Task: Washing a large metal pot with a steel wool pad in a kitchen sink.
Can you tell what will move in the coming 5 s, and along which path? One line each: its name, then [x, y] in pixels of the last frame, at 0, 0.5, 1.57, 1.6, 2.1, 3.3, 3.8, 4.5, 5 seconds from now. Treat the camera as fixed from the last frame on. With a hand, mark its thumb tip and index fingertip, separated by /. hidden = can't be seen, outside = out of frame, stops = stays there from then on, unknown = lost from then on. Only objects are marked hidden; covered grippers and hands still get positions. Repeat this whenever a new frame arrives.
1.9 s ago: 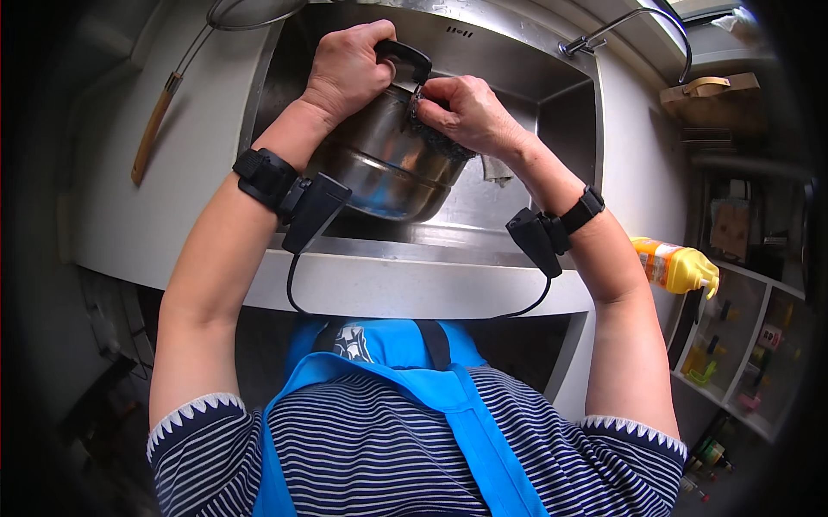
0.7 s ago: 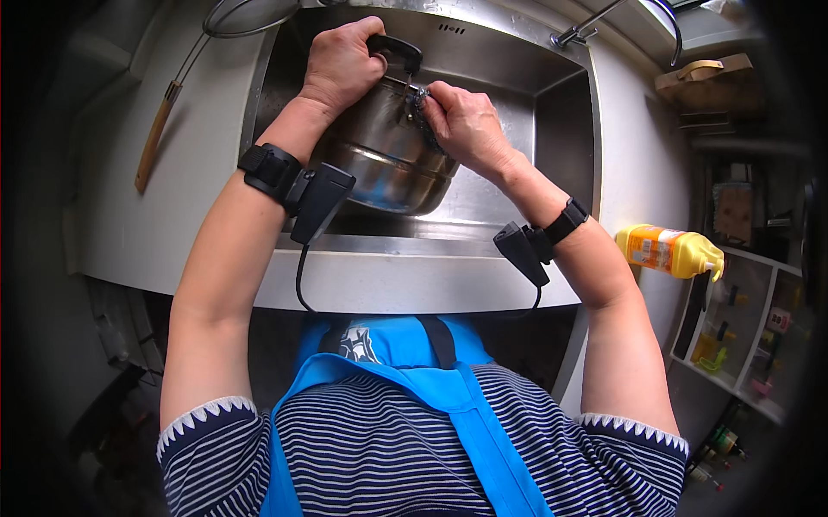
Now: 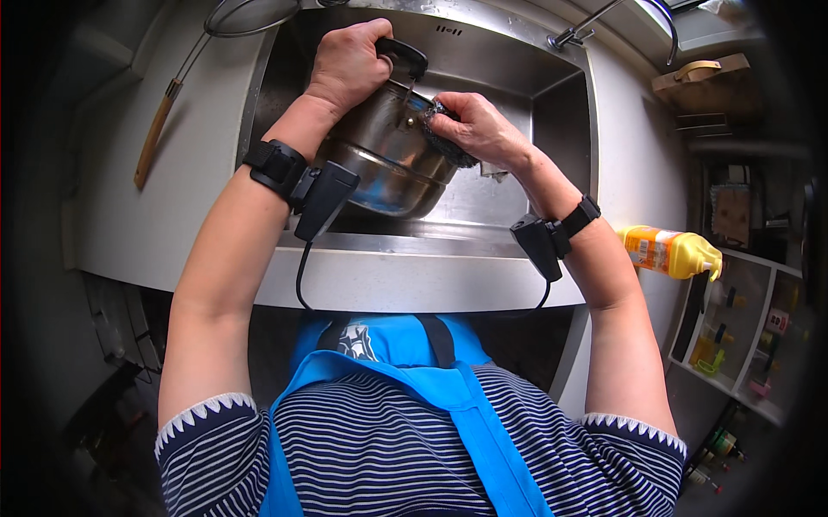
large stainless steel pot: [388, 149] [384, 145] [383, 129] [384, 128] [381, 121] [378, 119] [381, 118] [378, 118] [379, 125]
steel wool pad: [448, 140] [462, 140] [436, 103] [437, 102] [429, 79] [428, 113] [432, 74] [427, 72] [418, 73]
left hand: [384, 50]/[384, 41] [373, 48]/[372, 37] [350, 43]/[347, 28] [350, 43]/[347, 28] [343, 40]/[339, 26] [328, 44]/[321, 33] [333, 43]/[328, 29] stops
right hand: [427, 119]/[428, 127] [447, 117]/[443, 110] [409, 141]/[403, 109] [409, 144]/[402, 113] [411, 122]/[402, 90] [417, 154]/[401, 127] [415, 111]/[401, 86] [406, 105]/[393, 83] [392, 107]/[384, 89]

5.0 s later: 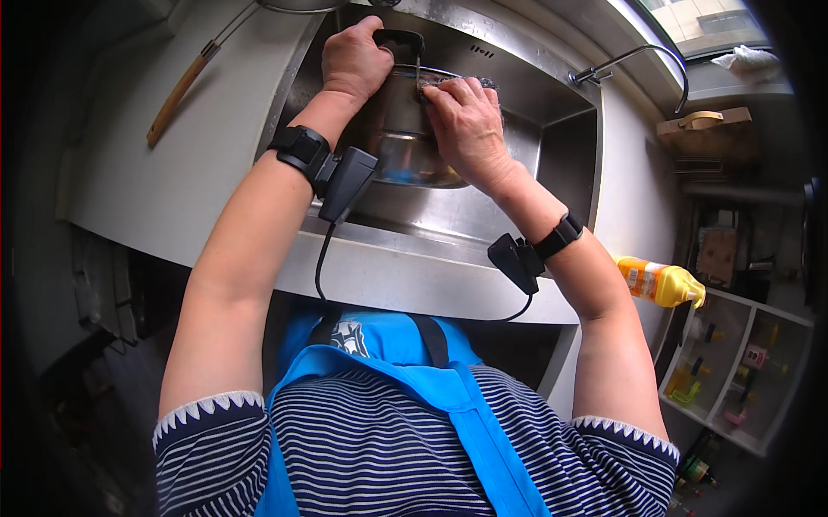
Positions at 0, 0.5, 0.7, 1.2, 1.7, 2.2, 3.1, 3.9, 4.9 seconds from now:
large stainless steel pot: [408, 128] [426, 126] [430, 126] [424, 125] stops
steel wool pad: [459, 85] [472, 129] [478, 130] [474, 136] [477, 133] [436, 174] [424, 121] [415, 107] [414, 114]
left hand: [382, 41]/[378, 30] [413, 44]/[413, 31] [423, 44]/[424, 30] [412, 49]/[416, 32] [408, 45]/[408, 36] [411, 47]/[410, 22] [408, 92]/[427, 79] [434, 67]/[432, 60] [428, 69]/[419, 59]
right hand: [428, 112]/[425, 93] [463, 82]/[467, 82] [469, 86]/[475, 85] [472, 90]/[475, 93] [477, 89]/[484, 94] [427, 125]/[433, 122] [461, 74]/[463, 80] [451, 84]/[455, 97] [449, 82]/[455, 101]

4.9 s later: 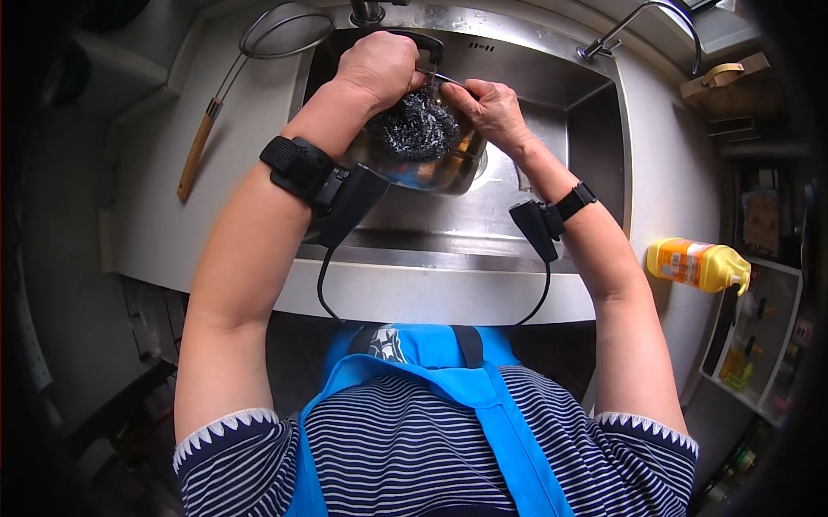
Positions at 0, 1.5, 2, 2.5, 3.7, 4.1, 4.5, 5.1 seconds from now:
large stainless steel pot: [424, 132] [418, 132] [420, 132] [419, 132] [421, 131] [434, 162] stops
steel wool pad: [414, 127] [415, 124] [420, 125] [425, 125] [409, 149] [383, 165] [409, 163] [383, 125]
left hand: [416, 79]/[406, 71] [409, 82]/[411, 67] [421, 76]/[417, 70] [418, 71]/[416, 70] [390, 105]/[396, 94] [378, 129]/[390, 118] [409, 111]/[414, 99] [415, 150]/[424, 117]
right hand: [440, 87]/[456, 102] [436, 88]/[450, 99] [435, 87]/[451, 98] [436, 86]/[450, 96] [446, 85]/[456, 99] [457, 107]/[469, 122] [442, 116]/[453, 128] [447, 113]/[467, 134]

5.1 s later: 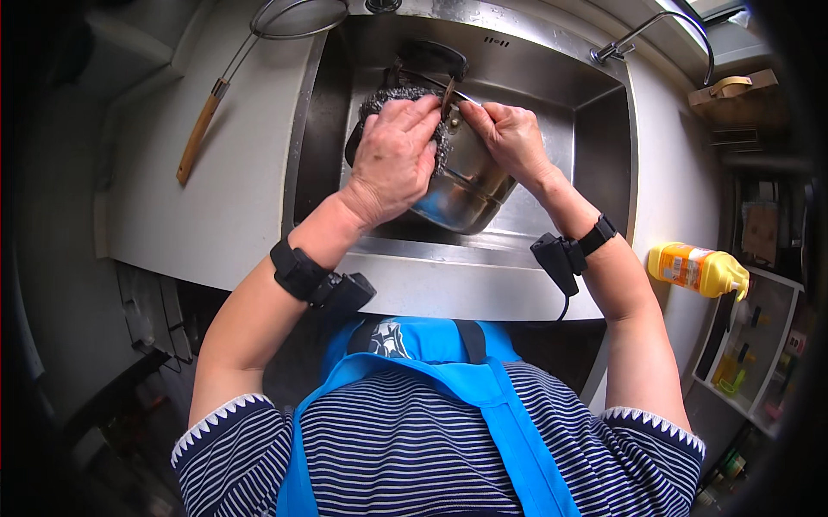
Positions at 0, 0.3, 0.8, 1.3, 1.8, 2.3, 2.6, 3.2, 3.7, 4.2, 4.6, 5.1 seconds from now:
steel wool pad: [395, 114] [401, 115] [404, 125] [419, 134] [411, 138] [404, 140] [417, 125] [414, 132] [404, 150] [404, 149] [408, 144] [409, 131]
left hand: [427, 141]/[438, 108] [412, 117]/[417, 90] [407, 108]/[410, 102] [422, 107]/[423, 102] [415, 107]/[417, 101] [404, 123]/[421, 101] [426, 126]/[443, 102] [423, 136]/[444, 115] [411, 151]/[437, 130] [413, 147]/[435, 129] [404, 136]/[423, 113] [409, 128]/[429, 107]
right hand: [460, 105]/[478, 128] [456, 106]/[478, 130] [453, 99]/[478, 124] [473, 107]/[492, 132] [476, 104]/[488, 128] [479, 108]/[488, 131] [479, 105]/[488, 129] [478, 105]/[487, 126] [479, 105]/[490, 131] [478, 105]/[489, 129] [481, 109]/[493, 133] [473, 106]/[486, 131]

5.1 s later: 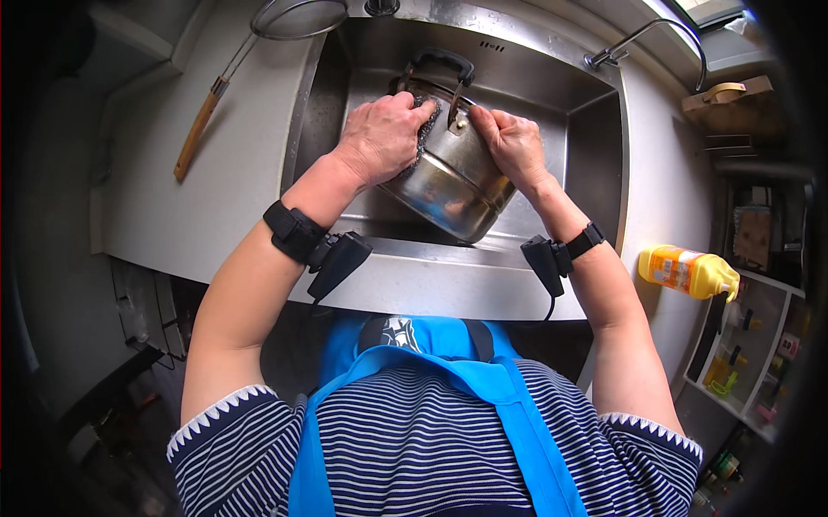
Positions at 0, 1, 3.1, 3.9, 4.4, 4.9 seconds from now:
steel wool pad: [411, 132] [404, 148] [407, 98] [411, 111] [387, 90] [362, 138]
left hand: [412, 130]/[431, 110] [403, 146]/[433, 129] [437, 140]/[445, 109] [443, 155]/[456, 132] [388, 61]/[392, 58] [383, 104]/[380, 100]
right hand: [474, 110]/[485, 134] [486, 118]/[491, 130] [489, 130]/[485, 129] [474, 117]/[471, 123] [474, 122]/[472, 130] [477, 126]/[476, 134]

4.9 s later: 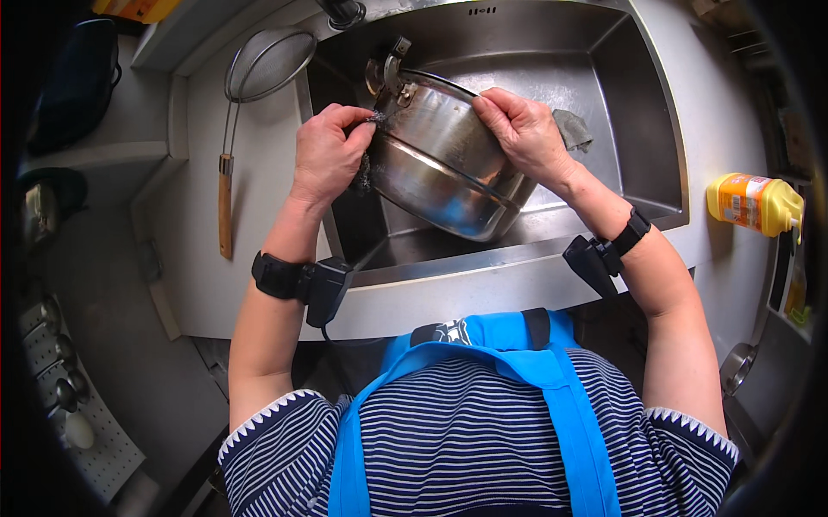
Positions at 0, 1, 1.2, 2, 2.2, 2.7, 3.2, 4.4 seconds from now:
steel wool pad: [364, 158] [369, 120] [368, 122] [371, 121] [376, 117] [375, 122] [371, 130] [380, 115]
left hand: [368, 117]/[365, 111] [369, 75]/[375, 71] [365, 79]/[376, 70] [381, 72]/[382, 71] [383, 68]/[384, 67] [378, 73]/[382, 74] [365, 78]/[370, 75] [374, 79]/[370, 77]
right hand: [475, 103]/[479, 109] [466, 106]/[470, 112] [467, 108]/[473, 113] [467, 108]/[481, 120] stops

